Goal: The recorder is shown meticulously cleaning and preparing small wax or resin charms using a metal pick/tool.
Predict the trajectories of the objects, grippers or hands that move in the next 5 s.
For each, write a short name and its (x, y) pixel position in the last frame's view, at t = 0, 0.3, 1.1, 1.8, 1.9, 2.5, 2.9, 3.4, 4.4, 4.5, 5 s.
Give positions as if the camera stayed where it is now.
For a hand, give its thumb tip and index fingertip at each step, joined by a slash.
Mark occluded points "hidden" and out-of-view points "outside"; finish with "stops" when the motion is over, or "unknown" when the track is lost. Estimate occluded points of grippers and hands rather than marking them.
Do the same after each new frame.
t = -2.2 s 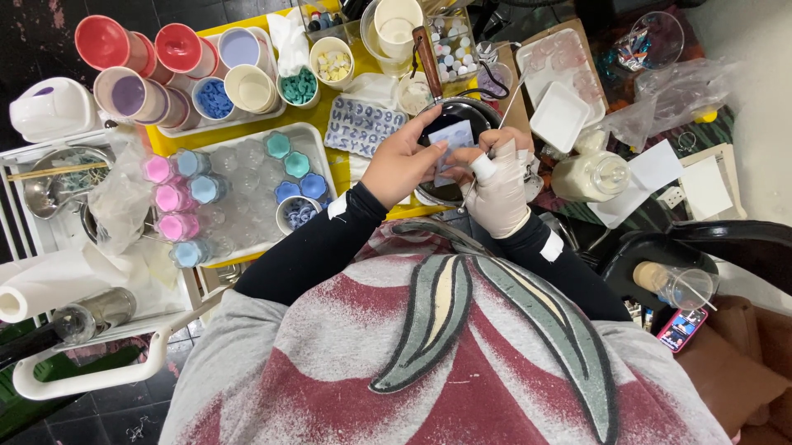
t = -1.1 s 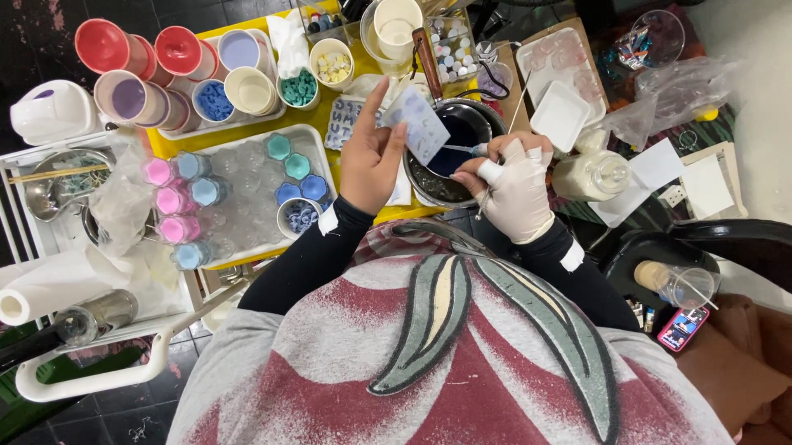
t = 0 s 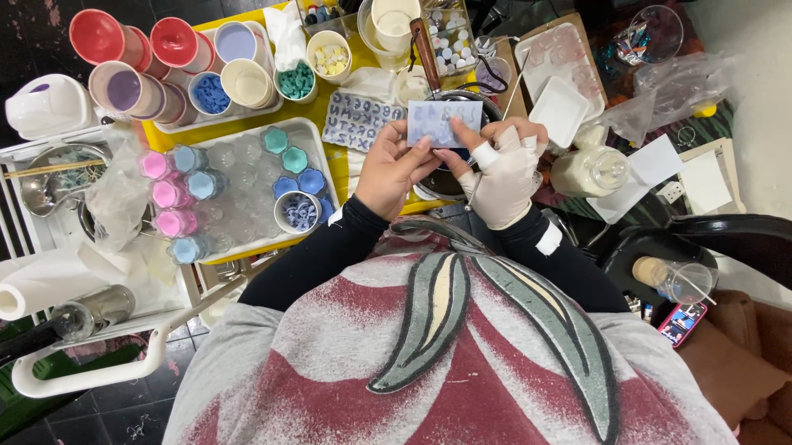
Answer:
small translucent silicone number mold: (444, 124) (439, 128) (436, 130) (434, 131) (430, 134) (373, 189) (375, 183) (373, 181) (365, 172) stops
long metal pick with ball end: (502, 124) (499, 127) (489, 133) (531, 138) (540, 131) (511, 135) (514, 135) (496, 140) (501, 147) (503, 149) (520, 152)
small blue wax charm: hidden hidden hidden (486, 127) (500, 125) (473, 143) (476, 143) (457, 150) (457, 165) stops
left hand: (423, 140)/(421, 126) (425, 148)/(419, 134) (429, 151)/(420, 136) (416, 146)/(413, 130) (411, 146)/(408, 129) (356, 184)/(367, 165) (370, 176)/(367, 159) (438, 164)/(441, 145) (445, 162)/(451, 168) stops
right hand: (441, 156)/(455, 121) (438, 157)/(453, 126) (448, 152)/(449, 128) (490, 131)/(491, 125) (502, 127)/(497, 122) (480, 139)/(481, 139) (482, 140)/(484, 140) (464, 146)/(470, 143) (452, 179)/(459, 149) (451, 179)/(458, 153) (472, 171)/(487, 149)

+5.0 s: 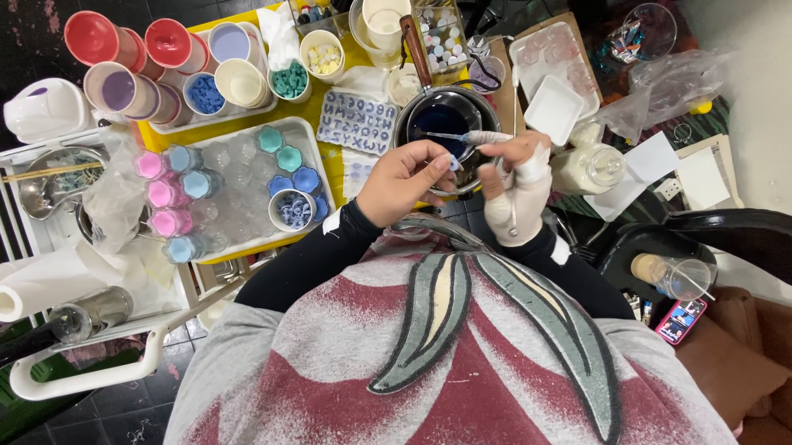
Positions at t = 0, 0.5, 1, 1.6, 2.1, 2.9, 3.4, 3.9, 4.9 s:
long metal pick with ball end: (515, 151) (572, 148) (555, 146) (564, 145) (573, 144) (498, 145) (504, 151) (502, 157) (570, 160)
small blue wax charm: (453, 163) (444, 168) (450, 172) (456, 169) (455, 172) (458, 179) (465, 172) (456, 180) (445, 190)
left hand: (442, 159)/(450, 166) (438, 164)/(441, 169) (443, 168)/(445, 170) (450, 166)/(449, 167) (450, 168)/(449, 170) (452, 174)/(453, 181) (450, 170)/(462, 174) (449, 179)/(460, 176) (437, 180)/(442, 187)
right hand: (467, 170)/(482, 149) (627, 147)/(602, 145) (609, 140)/(581, 142) (614, 140)/(587, 140) (621, 144)/(591, 142) (457, 194)/(465, 152) (451, 185)/(468, 164) (452, 187)/(459, 172) (626, 163)/(588, 162)

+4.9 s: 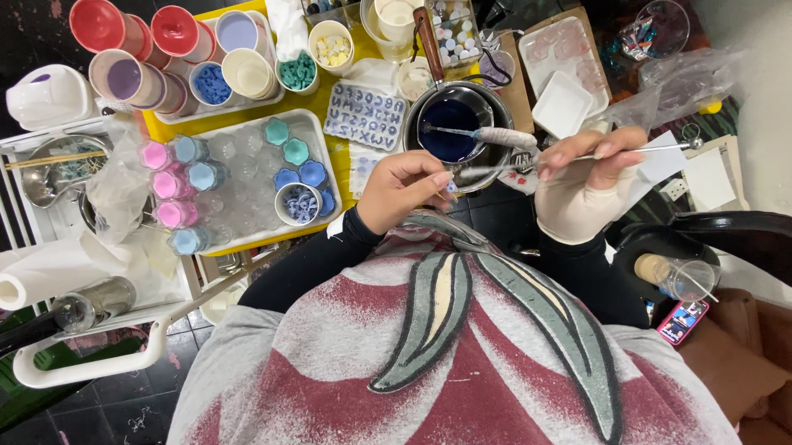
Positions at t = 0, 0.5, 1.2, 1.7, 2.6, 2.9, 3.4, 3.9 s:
long metal pick with ball end: (579, 158) (558, 157) (576, 169) (570, 172) (574, 185) (574, 187) (572, 196) (570, 199)
right hand: (637, 162)/(597, 160) (613, 148)/(574, 151) (630, 171)/(591, 164) (621, 179)/(587, 165) (616, 200)/(585, 180) (618, 206)/(588, 183) (615, 216)/(584, 190) (611, 216)/(582, 191)

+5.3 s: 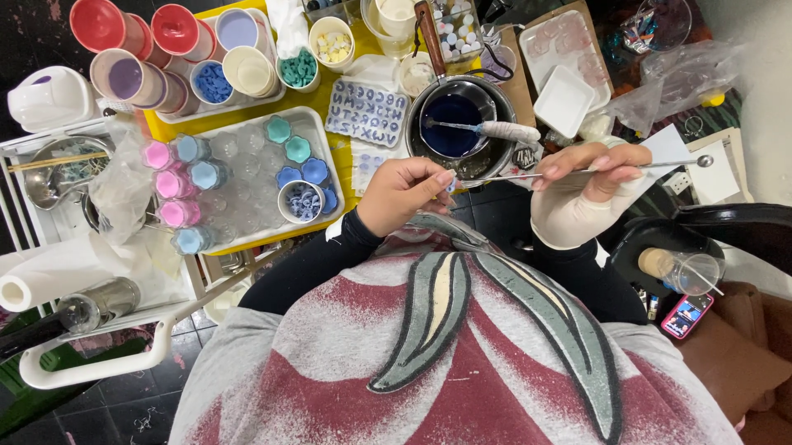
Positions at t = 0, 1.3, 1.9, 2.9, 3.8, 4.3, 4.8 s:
long metal pick with ball end: (579, 171) (545, 140) (534, 145) (551, 168) (511, 164) (510, 176) (509, 153)
small blue wax charm: (450, 185) (442, 176) (427, 171) (444, 173) (451, 192) (452, 184) (439, 180)
left hand: (444, 175)/(452, 186) (431, 167)/(439, 177) (416, 167)/(424, 168) (435, 168)/(442, 168) (443, 189)/(444, 158) (442, 175)/(458, 146) (431, 181)/(445, 168)
right hand: (633, 177)/(597, 166) (560, 153)/(535, 145) (524, 143)/(511, 140) (567, 170)/(555, 162) (472, 201)/(480, 173) (463, 188)/(463, 187) (475, 179)/(482, 164)

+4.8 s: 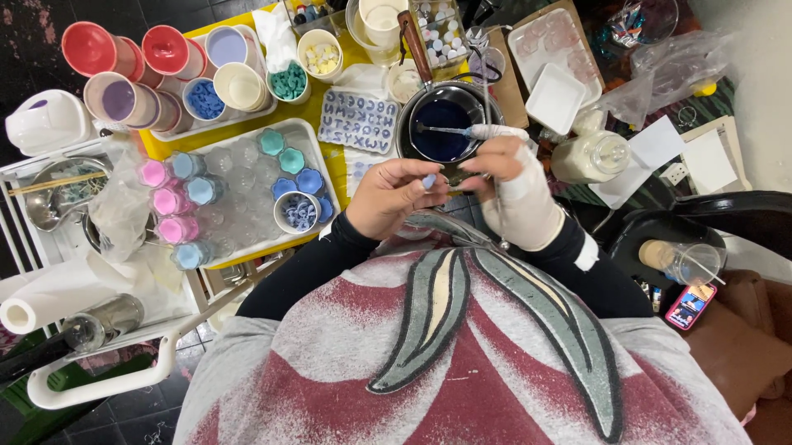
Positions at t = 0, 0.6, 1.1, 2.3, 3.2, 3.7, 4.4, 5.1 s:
long metal pick with ball end: (493, 151) (552, 213) (539, 208) (539, 210) (539, 211) (534, 211) (534, 213) (526, 228)
right hand: (462, 179)/(467, 163) (612, 253)/(541, 218) (572, 230)/(532, 212) (576, 224)/(535, 214) (572, 235)/(528, 217) (559, 220)/(527, 217) (566, 225)/(528, 217) (554, 251)/(516, 225)

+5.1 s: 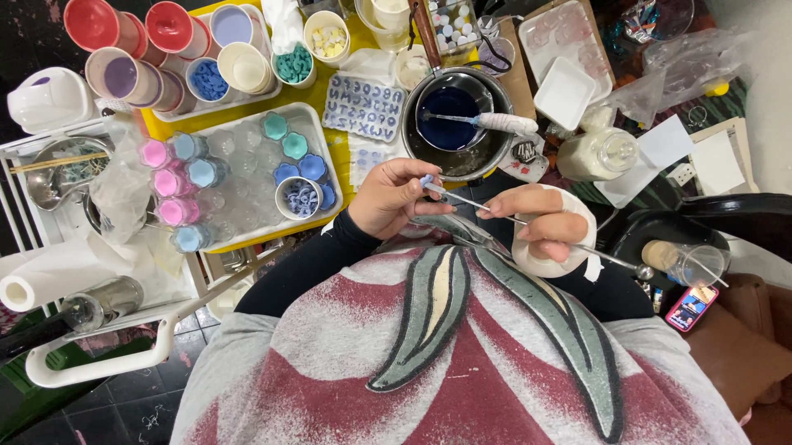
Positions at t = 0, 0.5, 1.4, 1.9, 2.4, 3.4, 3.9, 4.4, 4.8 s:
long metal pick with ball end: (535, 229) (555, 161) (546, 176) (589, 215) (591, 178) (541, 195) (542, 197) (539, 209) (540, 210)
left hand: (417, 182)/(434, 171) (404, 169)/(424, 159) (408, 167)/(426, 161) (417, 167)/(436, 163) (421, 171)/(438, 165) (414, 181)/(432, 174) stops
right hand: (562, 254)/(524, 224) (577, 176)/(551, 169) (523, 174)/(522, 167) (583, 220)/(574, 208) (631, 176)/(614, 170) (588, 208)/(568, 194) (584, 210)/(567, 196) (578, 227)/(555, 209) (580, 228)/(558, 213)

